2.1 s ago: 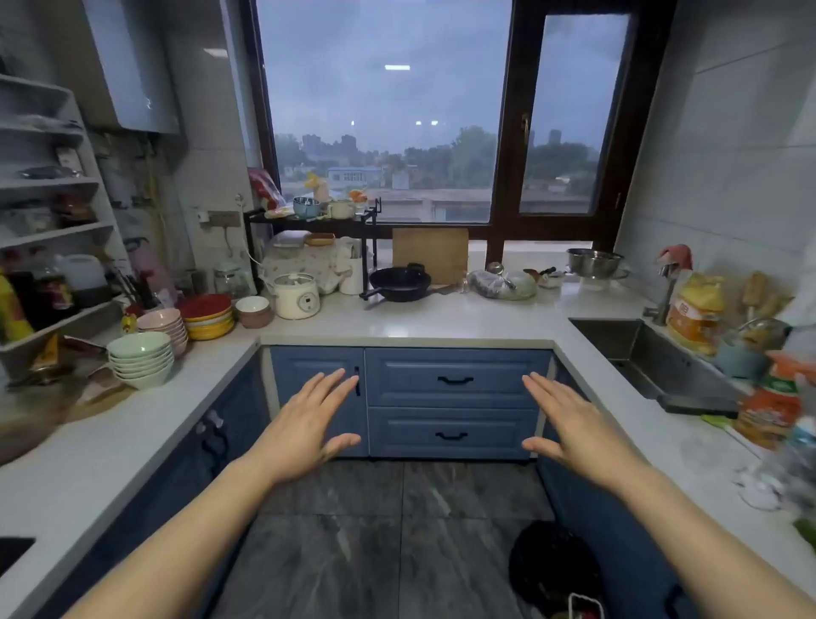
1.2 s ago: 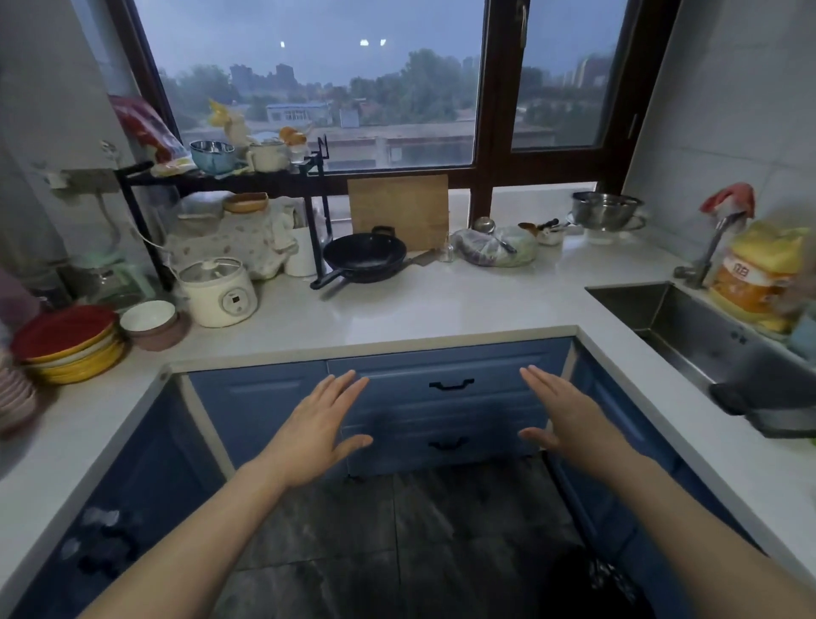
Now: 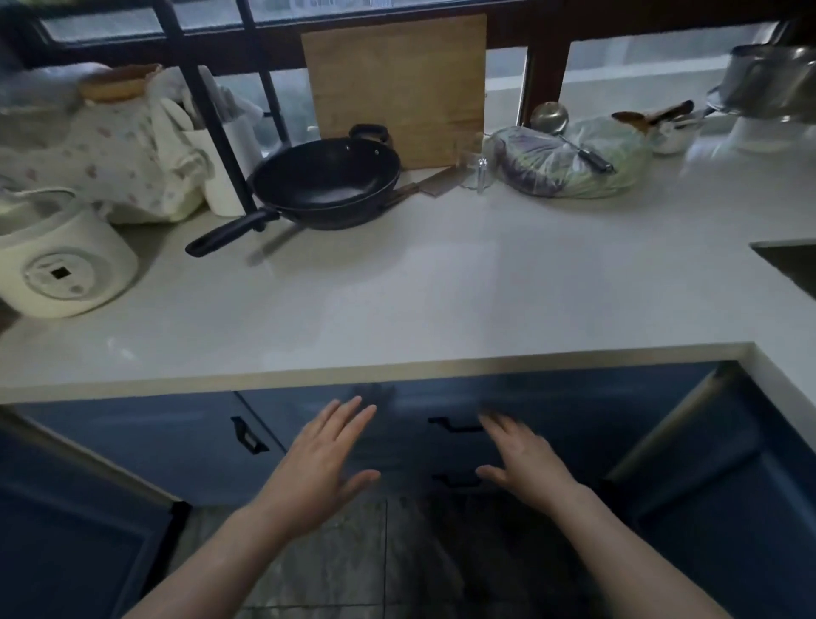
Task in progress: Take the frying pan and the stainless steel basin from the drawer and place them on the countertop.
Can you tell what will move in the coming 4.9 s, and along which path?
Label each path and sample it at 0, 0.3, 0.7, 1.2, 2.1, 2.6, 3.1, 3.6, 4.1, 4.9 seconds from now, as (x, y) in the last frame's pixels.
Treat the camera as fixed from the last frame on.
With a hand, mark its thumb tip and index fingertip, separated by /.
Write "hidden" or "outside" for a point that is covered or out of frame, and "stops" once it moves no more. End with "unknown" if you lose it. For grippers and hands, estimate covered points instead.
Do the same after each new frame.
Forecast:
blue drawer with black handle: (465, 419) (465, 419) (469, 416) (476, 440) (496, 588) outside stops
left hand: (376, 472)/(371, 398) (363, 483)/(354, 416) (356, 499)/(348, 430) (349, 512)/(342, 440) (315, 611)/(300, 536) outside outside (510, 531)/(471, 481) (569, 547)/(524, 442) (570, 528)/(519, 441)
right hand: (475, 464)/(479, 405) (453, 465)/(460, 413) (441, 462)/(458, 416) (446, 499)/(462, 447) (592, 575)/(620, 520) outside/(644, 577) outside/(645, 576) (659, 567)/(694, 483) (675, 569)/(662, 465) (644, 510)/(645, 449)

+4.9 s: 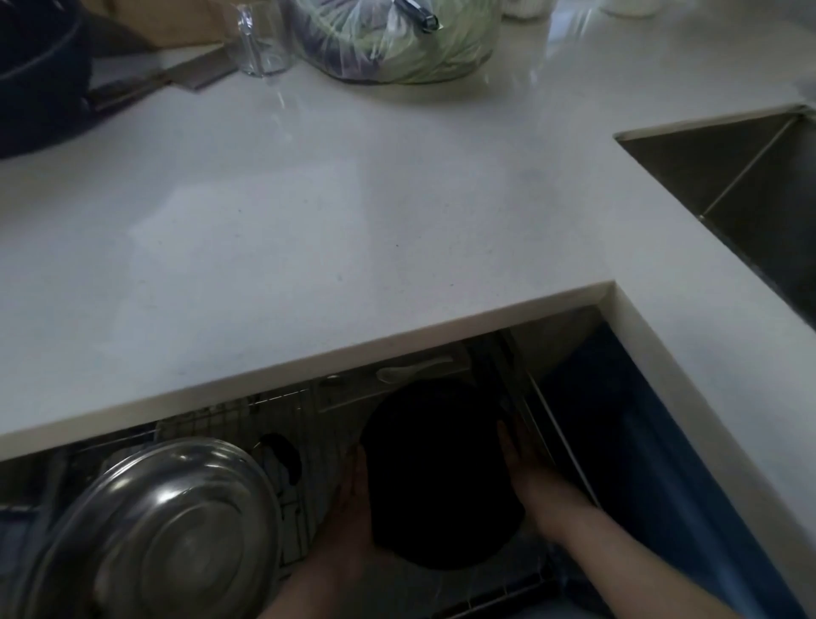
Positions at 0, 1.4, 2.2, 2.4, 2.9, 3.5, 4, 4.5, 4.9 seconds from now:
small black frying pan: (440, 473) (423, 530) outside (378, 443) (427, 228) (441, 188) (441, 181) stops
left hand: (417, 545)/(357, 440) outside/(288, 458) outside/(159, 510) outside/(171, 333) (334, 308)/(327, 166) (353, 243)/(356, 137) (352, 222)/(307, 112) outside/(77, 471) outside
right hand: (507, 488)/(505, 417) outside/(528, 417) outside/(588, 462) (576, 601)/(563, 322) (534, 301)/(508, 161) (531, 239)/(513, 140) (539, 261)/(589, 145) outside/(460, 400) outside/(282, 525)

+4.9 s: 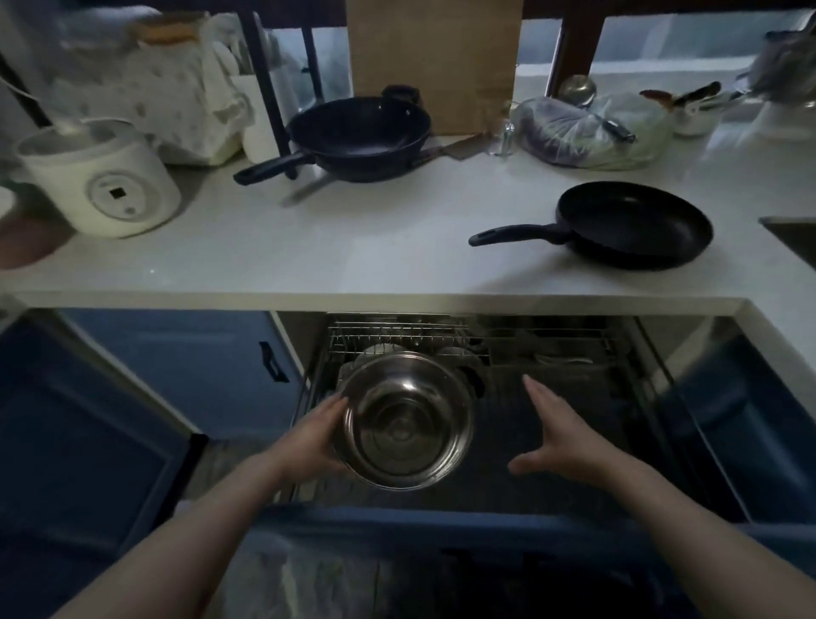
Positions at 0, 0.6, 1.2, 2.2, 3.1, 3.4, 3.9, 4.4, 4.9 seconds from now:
stainless steel basin with black handles: (403, 420) (400, 439) (402, 446) (453, 418) (343, 287) (355, 258) (374, 238) (366, 219) (366, 219)
left hand: (361, 468)/(356, 388) (355, 463)/(334, 382) (359, 470)/(341, 383) (373, 434)/(387, 336) (242, 314)/(258, 210) (284, 262)/(290, 178) (304, 243)/(305, 173) (302, 268)/(291, 198) (355, 525)/(302, 420)
right hand: (505, 466)/(526, 371) (483, 433)/(466, 353) (468, 434)/(443, 366) (548, 430)/(515, 344) (423, 286)/(403, 201) (428, 251)/(409, 185) (444, 231)/(426, 178) (479, 251)/(485, 173) (572, 514)/(639, 417)

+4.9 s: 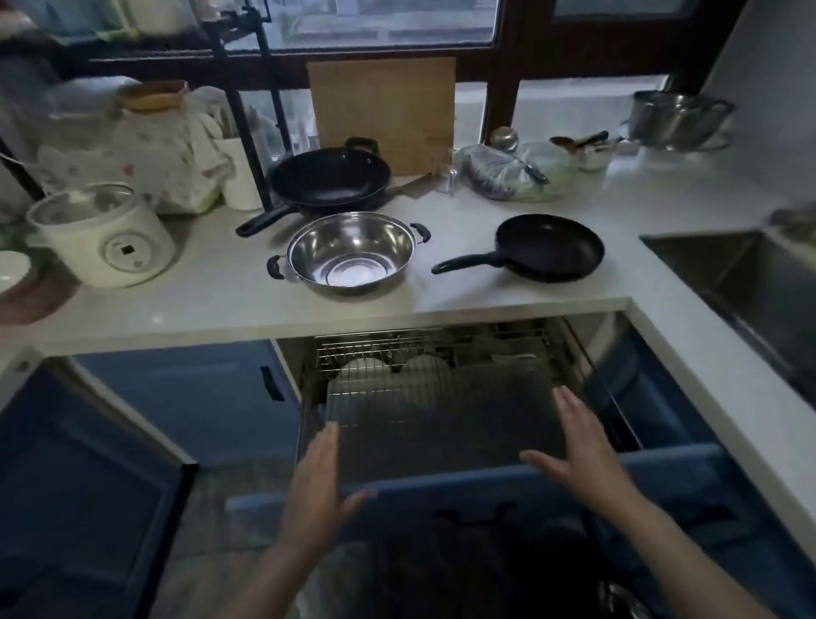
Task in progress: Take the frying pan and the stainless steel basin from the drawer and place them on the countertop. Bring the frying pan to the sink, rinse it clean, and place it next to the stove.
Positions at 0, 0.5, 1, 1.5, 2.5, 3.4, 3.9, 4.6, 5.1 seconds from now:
blue drawer with black handle: (472, 504) (487, 508) (488, 484) (471, 415) (451, 344) (532, 305) hidden hidden hidden
small black frying pan: (548, 248) (548, 248) (548, 248) (548, 248) (548, 248) (548, 248) (546, 258) (543, 270) (564, 266)
left hand: (378, 484)/(330, 416) (393, 527)/(323, 506) (407, 486)/(334, 482) (404, 416)/(338, 410) (383, 359)/(344, 333) (533, 281)/(501, 240) (547, 251)/(509, 215) (536, 262)/(515, 209) (561, 246)/(537, 205)
right hand: (520, 452)/(558, 386) (570, 495)/(634, 467) (550, 461)/(619, 439) (530, 408)/(586, 384) (505, 341)/(544, 318) (581, 291)/(624, 260) (598, 276)/(618, 229) (601, 265)/(588, 219) (622, 266)/(616, 219)

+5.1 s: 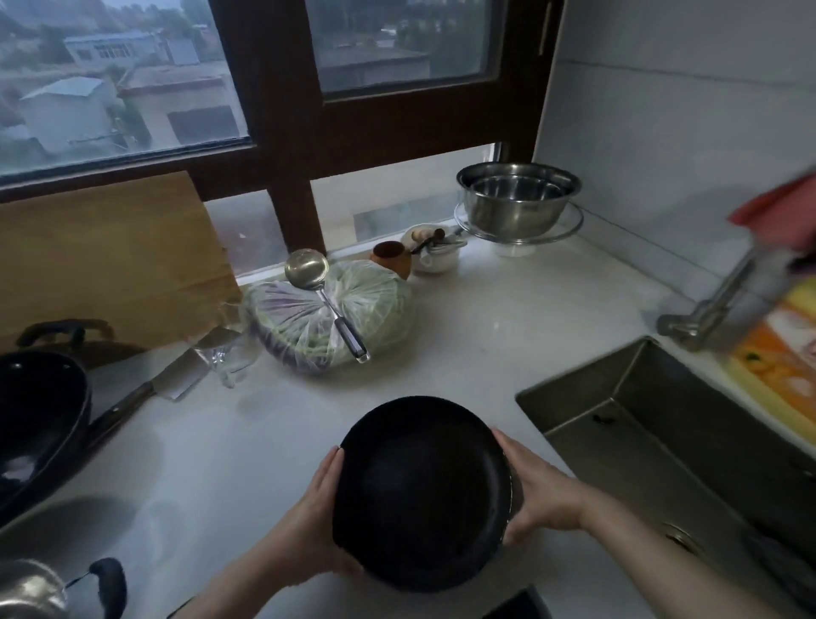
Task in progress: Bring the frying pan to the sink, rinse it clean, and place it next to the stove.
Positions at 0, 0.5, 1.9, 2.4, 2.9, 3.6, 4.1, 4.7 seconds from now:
small black frying pan: (422, 493) (626, 445) (696, 558) (666, 544) (655, 544) (660, 539) stops
left hand: (382, 571)/(343, 435) (568, 486)/(590, 364) (627, 534)/(661, 465) (597, 524)/(646, 467) (702, 407)/(679, 364) (690, 326)/(691, 338) (687, 326)/(688, 336) (695, 324)/(694, 332)
right hand: (501, 545)/(472, 427) (729, 552)/(745, 419) outside/(800, 566) outside/(760, 553) (694, 613)/(753, 563) (712, 614)/(771, 572) (716, 611)/(780, 572) (714, 618)/(773, 566)

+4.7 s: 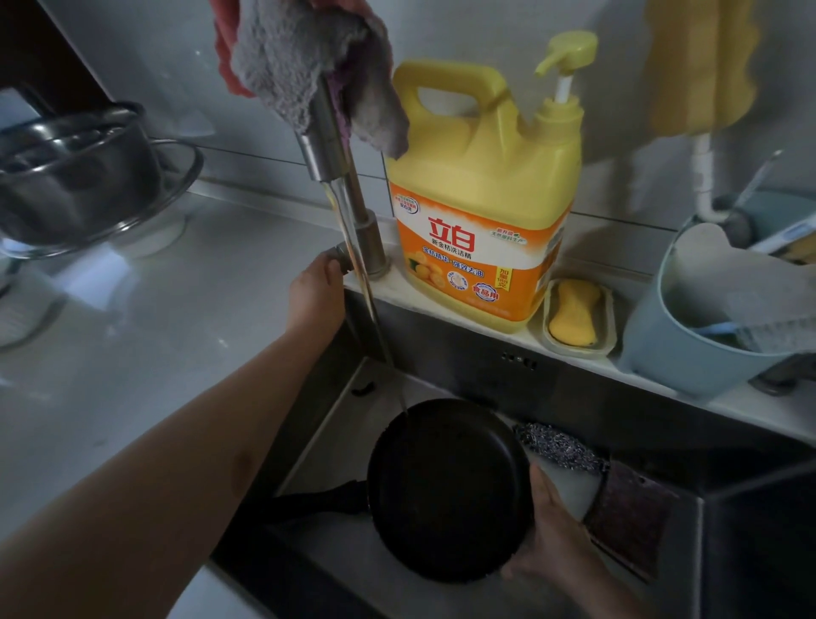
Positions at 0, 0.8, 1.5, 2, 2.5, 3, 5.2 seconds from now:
small black frying pan: (450, 490) (451, 488) (457, 476) (483, 490) (428, 470) (371, 409) (326, 420)
left hand: (331, 256)/(340, 265) (389, 537)/(380, 433) (383, 523)/(387, 401) (374, 514)/(424, 394) (293, 513)/(361, 356) (250, 468)/(286, 282) (208, 434)/(268, 275)
right hand: (499, 578)/(535, 455) (489, 566)/(525, 445) (501, 577)/(541, 439) outside/(585, 459) (513, 614)/(547, 401) (424, 579)/(529, 374) outside/(445, 410)

